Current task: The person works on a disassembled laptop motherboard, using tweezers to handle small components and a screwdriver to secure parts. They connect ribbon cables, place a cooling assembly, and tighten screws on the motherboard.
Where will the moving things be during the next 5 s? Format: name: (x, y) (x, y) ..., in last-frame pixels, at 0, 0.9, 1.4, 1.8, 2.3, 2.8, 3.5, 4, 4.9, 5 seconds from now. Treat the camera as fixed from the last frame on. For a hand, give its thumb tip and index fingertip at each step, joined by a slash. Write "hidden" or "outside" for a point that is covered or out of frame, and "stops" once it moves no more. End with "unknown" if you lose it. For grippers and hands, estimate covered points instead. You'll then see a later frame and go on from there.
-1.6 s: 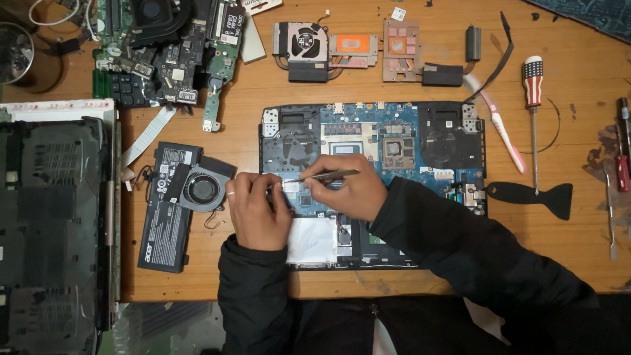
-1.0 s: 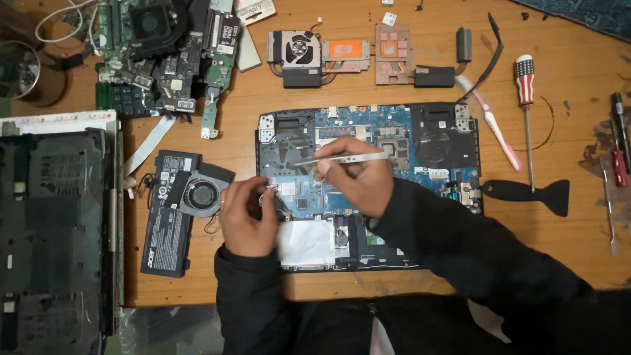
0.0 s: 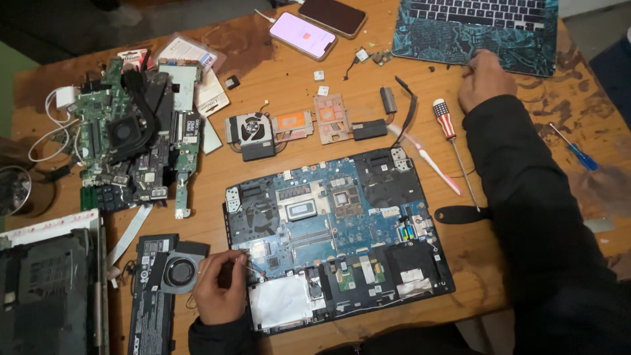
metal tweezers: hidden (441, 127) (339, 211) (309, 222) (299, 234) (286, 233) (279, 240) stops
right hand: (474, 72)/(472, 65) (450, 113)/(442, 106) (321, 217)/(304, 211) (286, 236)/(285, 228) (277, 247)/(279, 240) (262, 246)/(265, 243) (260, 254)/(262, 247) stops

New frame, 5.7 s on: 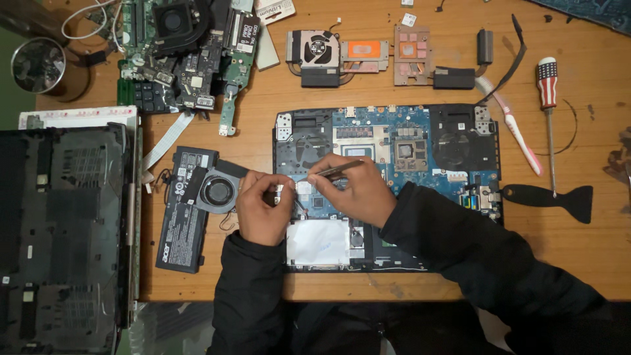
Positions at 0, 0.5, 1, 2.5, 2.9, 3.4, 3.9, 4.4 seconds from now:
metal tweezers: (331, 171) (331, 171) (330, 171) (345, 166) (493, 176) (619, 248) (587, 240) (578, 217)
left hand: (291, 185)/(288, 182) (292, 185)/(288, 182) (293, 184)/(289, 180) (295, 184)/(290, 177) (294, 182)/(290, 174) (294, 181)/(291, 174) (297, 179)/(293, 173) (241, 191)/(233, 183)
right hand: (311, 181)/(313, 174) (311, 182)/(311, 175) (311, 181)/(312, 173) (321, 177)/(321, 170) (452, 182)/(447, 173) (587, 229)/(590, 228) (561, 213)/(573, 205) (552, 202)/(577, 188)

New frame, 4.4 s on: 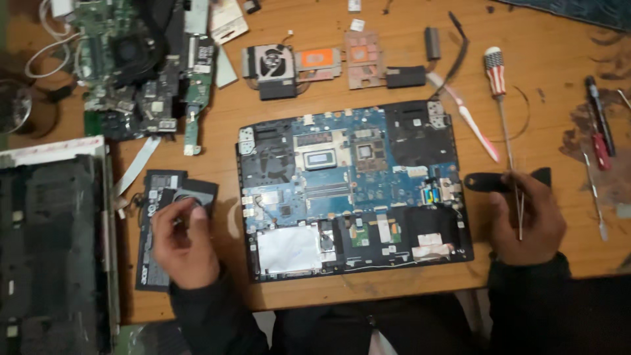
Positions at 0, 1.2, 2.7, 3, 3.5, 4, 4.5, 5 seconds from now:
metal tweezers: (520, 205) (517, 184) (531, 166) (546, 166) (531, 167) (528, 174) (528, 169) (524, 175)
heatsink assembly with fan and heat pipes: (344, 62) (344, 62) (344, 62) (344, 62) (344, 62) (336, 62) (337, 56) (312, 52)
black plastic scraper: (505, 182) (534, 183) (547, 174) stops
left hand: (199, 210)/(191, 202) (214, 221)/(169, 205) (228, 189)/(210, 173) (224, 187)/(206, 173) (265, 123)/(250, 79) (268, 103)/(266, 32) (273, 104)/(259, 28) (224, 77)/(215, 23)
right hand: (496, 194)/(516, 178) (472, 194)/(524, 161) (489, 180)/(532, 150) (501, 175)/(547, 153) (490, 177)/(524, 157) (492, 174)/(520, 159) (494, 175)/(523, 159) (494, 175)/(526, 157)

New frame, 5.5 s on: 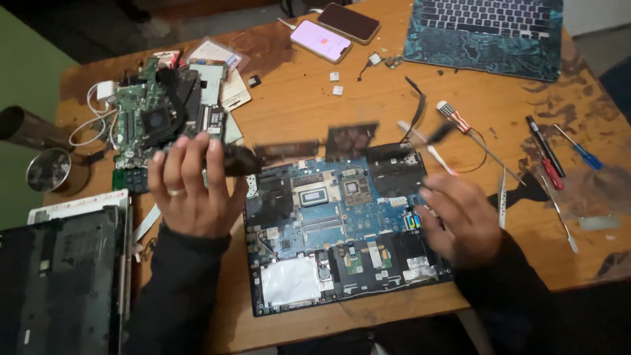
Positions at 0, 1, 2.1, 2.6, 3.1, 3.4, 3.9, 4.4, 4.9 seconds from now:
heatsink assembly with fan and heat pipes: (324, 148) (334, 197) (323, 161) (319, 174) (331, 188) (338, 188) (335, 176) (333, 182) (333, 186)
left hand: (236, 164)/(214, 141) (244, 208)/(213, 201) (202, 189)/(201, 174) (209, 187)/(216, 169) (235, 209)/(227, 193) (227, 213)/(235, 192) (223, 206)/(226, 182) (241, 206)/(235, 189) (251, 210)/(238, 194)
right hand: (421, 206)/(431, 189) (436, 200)/(441, 186) (408, 176)/(406, 167) (405, 185)/(403, 177) (415, 173)/(413, 164) (421, 165)/(424, 154) (460, 157)/(438, 145) (426, 175)/(415, 157) (416, 170)/(414, 160)

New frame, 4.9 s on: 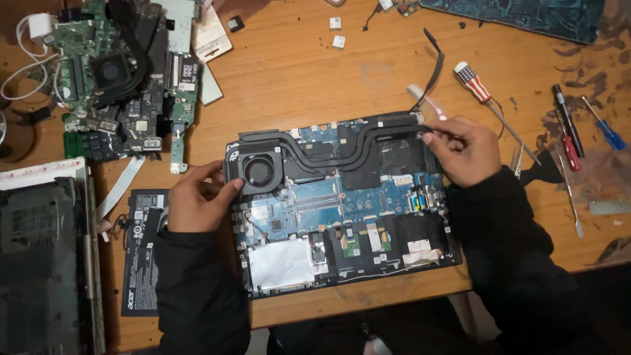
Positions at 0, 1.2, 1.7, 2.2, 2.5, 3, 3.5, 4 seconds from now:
left hand: (238, 184)/(223, 165) (241, 183)/(225, 171) (247, 187)/(227, 167) (254, 196)/(227, 166) (257, 202)/(226, 164) (256, 204)/(228, 167) (256, 204)/(223, 160) (259, 200)/(232, 161)

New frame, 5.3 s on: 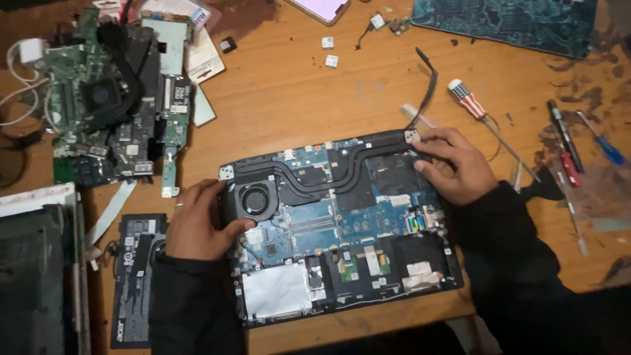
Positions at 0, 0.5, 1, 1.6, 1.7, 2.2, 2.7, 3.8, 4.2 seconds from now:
screwdriver with stars-and-stripes handle: (483, 116) (483, 116) (483, 116) (480, 120) (483, 118) (478, 118) (557, 115) (406, 150) (399, 158)
left hand: (251, 226)/(221, 183) (252, 224)/(222, 184) (202, 219)/(177, 194) (146, 234)/(131, 228) (162, 230)/(145, 224) (175, 224)/(162, 216) (228, 213)/(216, 198) (371, 190)/(369, 182) (372, 192)/(368, 183)
right hand: (419, 164)/(415, 140) (410, 168)/(416, 143) (408, 160)/(415, 138) (511, 138)/(523, 143) (521, 138)/(533, 143) (503, 137)/(504, 133) (497, 121)/(479, 124) (382, 174)/(385, 175) (386, 184)/(382, 178)

